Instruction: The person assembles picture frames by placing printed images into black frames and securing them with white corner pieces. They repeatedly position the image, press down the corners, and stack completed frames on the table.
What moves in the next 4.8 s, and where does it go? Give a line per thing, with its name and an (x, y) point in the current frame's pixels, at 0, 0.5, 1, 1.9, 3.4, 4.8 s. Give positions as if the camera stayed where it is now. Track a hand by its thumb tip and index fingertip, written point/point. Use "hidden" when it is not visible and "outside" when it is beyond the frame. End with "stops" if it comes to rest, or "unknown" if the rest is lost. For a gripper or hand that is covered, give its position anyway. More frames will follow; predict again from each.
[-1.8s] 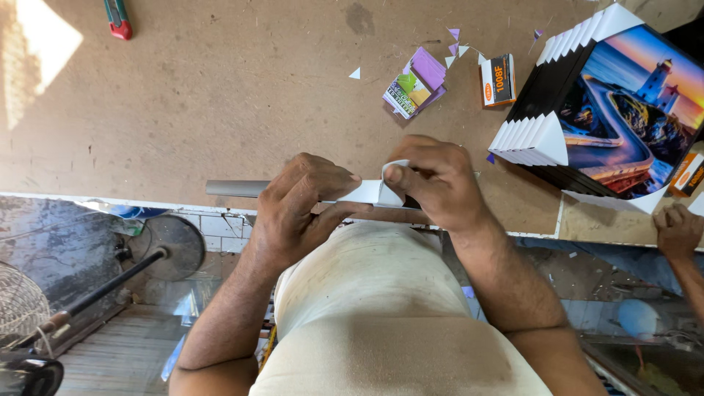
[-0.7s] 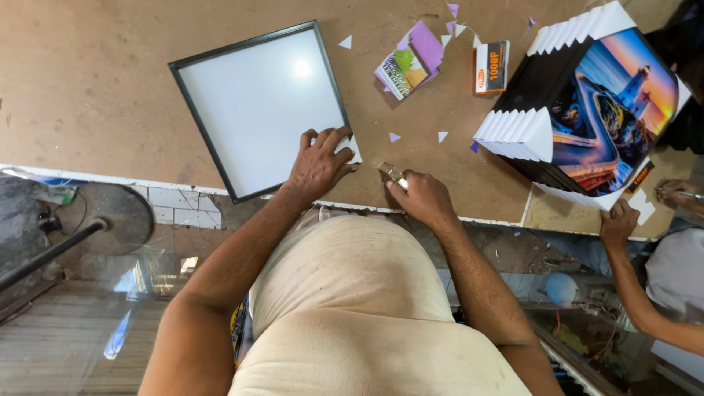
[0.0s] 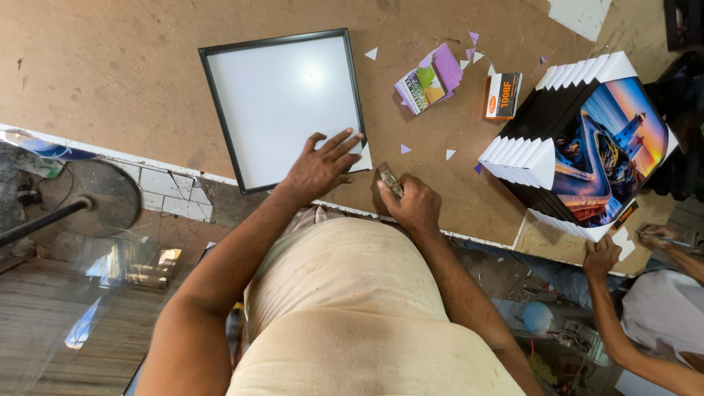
black picture frame with cottage garden print: (284, 109) (287, 123) (268, 195) (276, 167) (286, 110) (277, 168)
metal staple gun with yellow trim: (392, 184) (416, 207) (416, 207) (416, 207) (399, 190) (411, 199)
white paper corner protector: (362, 161) (380, 161) (403, 211) hidden (338, 36) (302, 114)
white paper corner protector: hidden hidden (455, 75) (339, 144) (368, 158) (408, 172)
left hand: (352, 184)/(352, 160) (251, 217)/(252, 203) (327, 197)/(317, 154) (334, 177)/(318, 157) (366, 175)/(360, 163) (262, 223)/(258, 218)
right hand: (380, 184)/(399, 190) (404, 103)/(433, 89) (470, 88)/(474, 89) (382, 171)/(389, 152) (386, 200)/(407, 202) (425, 85)/(433, 80)

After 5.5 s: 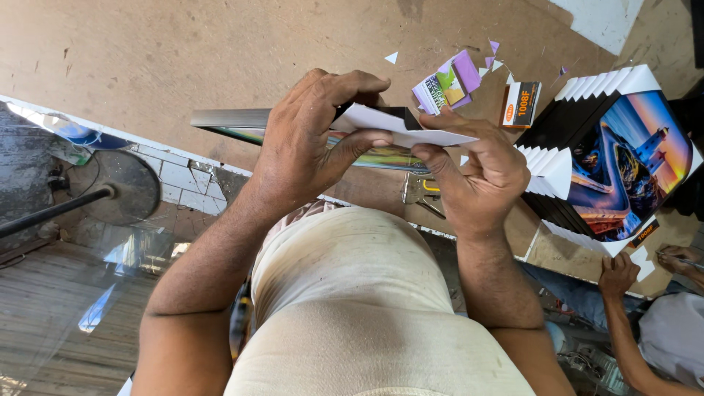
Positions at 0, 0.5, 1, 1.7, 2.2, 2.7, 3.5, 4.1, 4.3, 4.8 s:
black picture frame with cottage garden print: (313, 134) (325, 134) (333, 128) (311, 99) (308, 102) (311, 103) (316, 155) (338, 121) (339, 124) (343, 126)
metal staple gun with yellow trim: (427, 189) (427, 189) (427, 189) (419, 182) (397, 166) (421, 175) (436, 182) stops
white paper corner protector: hidden hidden hidden (246, 39) (239, 51) (242, 52) (202, 141) (235, 95) (238, 98) (249, 90)
white paper corner protector: (401, 130) (402, 138) (399, 124) (383, 151) (382, 151) (380, 155) (437, 149) hidden hidden hidden
white paper corner protector: hidden hidden hidden hidden hidden hidden (466, 94) (420, 120) (420, 121) (412, 133)
left hand: (392, 145)/(376, 84) (391, 146)/(370, 138) (388, 140)/(394, 102) (378, 172)/(375, 160) (381, 172)/(374, 158) (356, 178)/(353, 153) (330, 163)/(326, 144) (406, 135)/(400, 76) (412, 131)/(384, 88) (402, 147)/(396, 129)
right hand: (421, 146)/(442, 131) (417, 160)/(434, 132) (428, 121)/(430, 141) (403, 194)/(419, 200) (378, 182)/(401, 185) (401, 186)/(427, 189) (470, 98)/(473, 98) (444, 138)/(465, 120) (444, 136)/(457, 122) (432, 161)/(451, 129)

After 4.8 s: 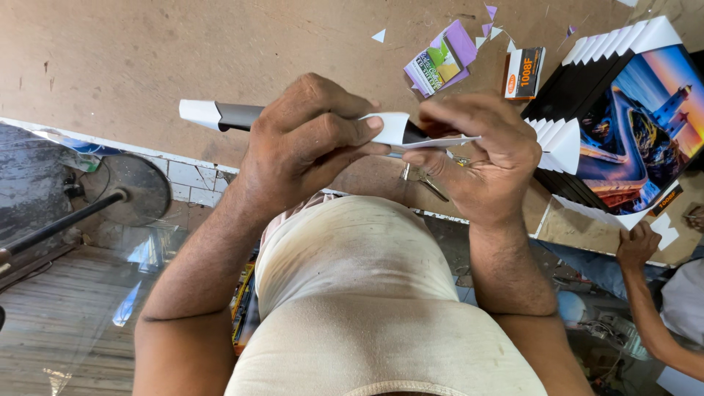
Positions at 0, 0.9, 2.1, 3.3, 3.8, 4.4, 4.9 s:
black picture frame with cottage garden print: (319, 126) (294, 94) (297, 87) (656, 111) (659, 124) (652, 140) (652, 140)
metal staple gun with yellow trim: (431, 174) (428, 169) (424, 173) (446, 183) stops
white paper corner protector: (199, 112) (239, 172) (258, 168) hidden hidden hidden hidden
white paper corner protector: (391, 130) (375, 147) (373, 141) hidden hidden hidden hidden
left hand: (382, 146)/(370, 129) (376, 164)/(371, 152) (342, 167)/(335, 142) (551, 154)/(578, 85) (521, 155)/(519, 136) outside outside
right hand: (417, 158)/(436, 118) (422, 193)/(437, 168) (411, 180)/(436, 178) (631, 203)/(675, 198) (596, 230)/(605, 237) (632, 211)/(649, 204) (554, 239)/(562, 231)

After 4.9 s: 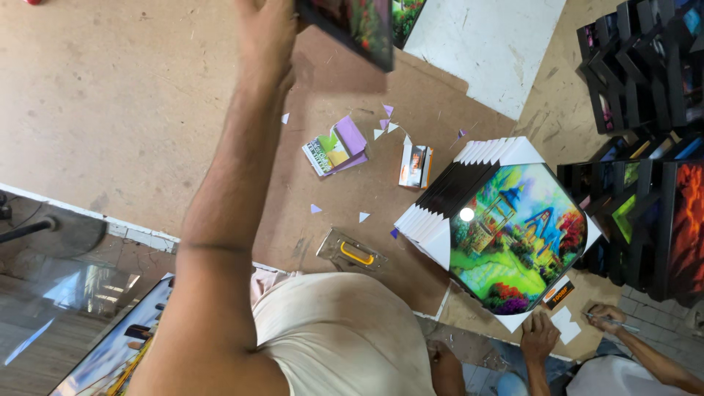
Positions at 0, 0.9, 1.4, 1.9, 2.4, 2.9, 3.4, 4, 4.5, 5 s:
black picture frame with reddish print: (347, 24) (32, 274) (61, 250) (75, 239) (134, 222) (172, 155) (213, 156) (210, 162) (209, 162) (26, 253)
metal staple gun with yellow trim: (352, 253) (352, 253) (352, 253) (348, 245) (342, 236) (335, 224) (306, 247) (244, 236) (183, 279) (183, 279)
white paper corner protector: hidden (345, 148) (271, 221) (236, 210) (244, 251) (262, 202) (295, 209) (299, 210) (298, 211) (255, 223)
left hand: outside (166, 244)/(156, 204) (222, 250)/(207, 193) (228, 241)/(213, 215) (230, 265)/(232, 228) (245, 225)/(246, 202) (292, 227)/(288, 216) (294, 230)/(291, 214) (185, 233)/(180, 223) (132, 255)/(121, 248)
right hand: (462, 316)/(469, 309) (348, 151)/(355, 149) (287, 245)/(302, 232) (270, 245)/(280, 231) (252, 223)/(257, 242) (335, 232)/(358, 224) (319, 254)/(337, 259) (292, 232)/(313, 241) (330, 190)/(354, 179) (353, 155)/(364, 149)

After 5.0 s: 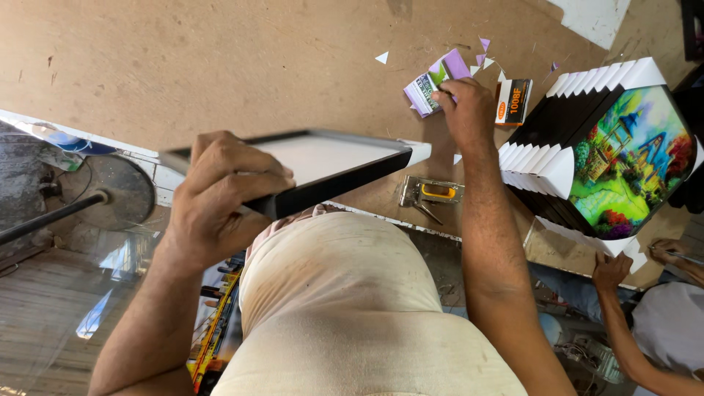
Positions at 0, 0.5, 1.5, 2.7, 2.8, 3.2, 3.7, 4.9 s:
black picture frame with reddish print: (297, 165) (292, 155) (297, 149) (295, 99) (294, 100) (289, 100) (294, 101) (277, 154)
metal staple gun with yellow trim: (431, 194) (431, 194) (431, 194) (401, 190) (391, 181) (378, 174) (415, 191) (415, 191)
white paper corner protector: (418, 152) (417, 182) hidden (359, 39) (357, 40) (350, 37) (351, 37) hidden
white paper corner protector: hidden (433, 77) (373, 161) (368, 154) (369, 157) (365, 153) (365, 159) hidden
left hand: (283, 195)/(280, 185) (355, 163)/(353, 115) (362, 178)/(354, 155) (364, 174)/(361, 162) (366, 176)/(360, 164) (363, 175)/(358, 164) (266, 196)/(256, 172) (357, 171)/(347, 108)
right hand: (431, 95)/(443, 88) (449, 90)/(455, 93) (387, 175)/(399, 155) (393, 197)/(406, 200) (382, 190)/(398, 195) (368, 177)/(385, 184) (417, 131)/(444, 117) (390, 166)/(409, 152)

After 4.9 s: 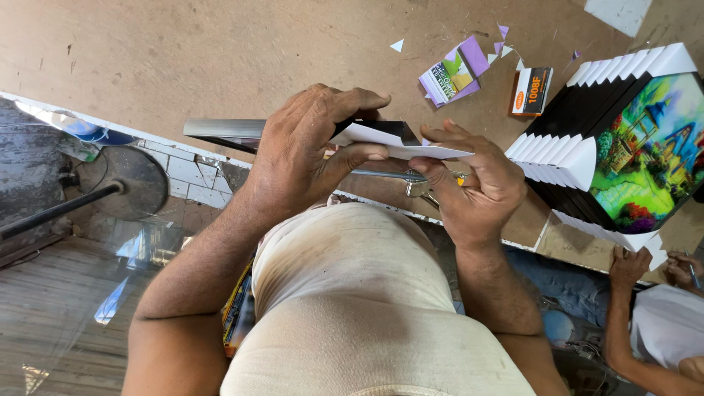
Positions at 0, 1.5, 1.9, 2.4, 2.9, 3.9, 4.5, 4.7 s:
black picture frame with reddish print: (308, 145) (298, 94) (307, 97) (309, 92) (296, 104) (324, 135) (314, 139) (317, 139)
metal staple gun with yellow trim: (435, 187) (430, 185) (409, 176) (402, 165) (443, 183) stops
white paper corner protector: hidden (227, 42) (232, 43) (237, 42) (227, 52) (201, 122) (203, 127) (208, 125)
white paper corner protector: (396, 144) (375, 147) (383, 152) (383, 147) (368, 160) (441, 168) hidden hidden
white paper corner protector: hidden hidden hidden hidden hidden (494, 100) (372, 120) (380, 131)
left hand: (386, 163)/(379, 98) (376, 166)/(370, 157) (379, 169)/(372, 159) (376, 171)/(374, 156) (257, 181)/(259, 176) (376, 158)/(368, 91) (376, 145)/(360, 120) (371, 156)/(363, 137)
right hand: (418, 159)/(438, 144) (417, 210)/(427, 196) (398, 188)/(413, 191) (385, 172)/(403, 181) (431, 116)/(459, 99) (499, 134)/(502, 124) (411, 151)/(424, 131) (408, 164)/(425, 134)

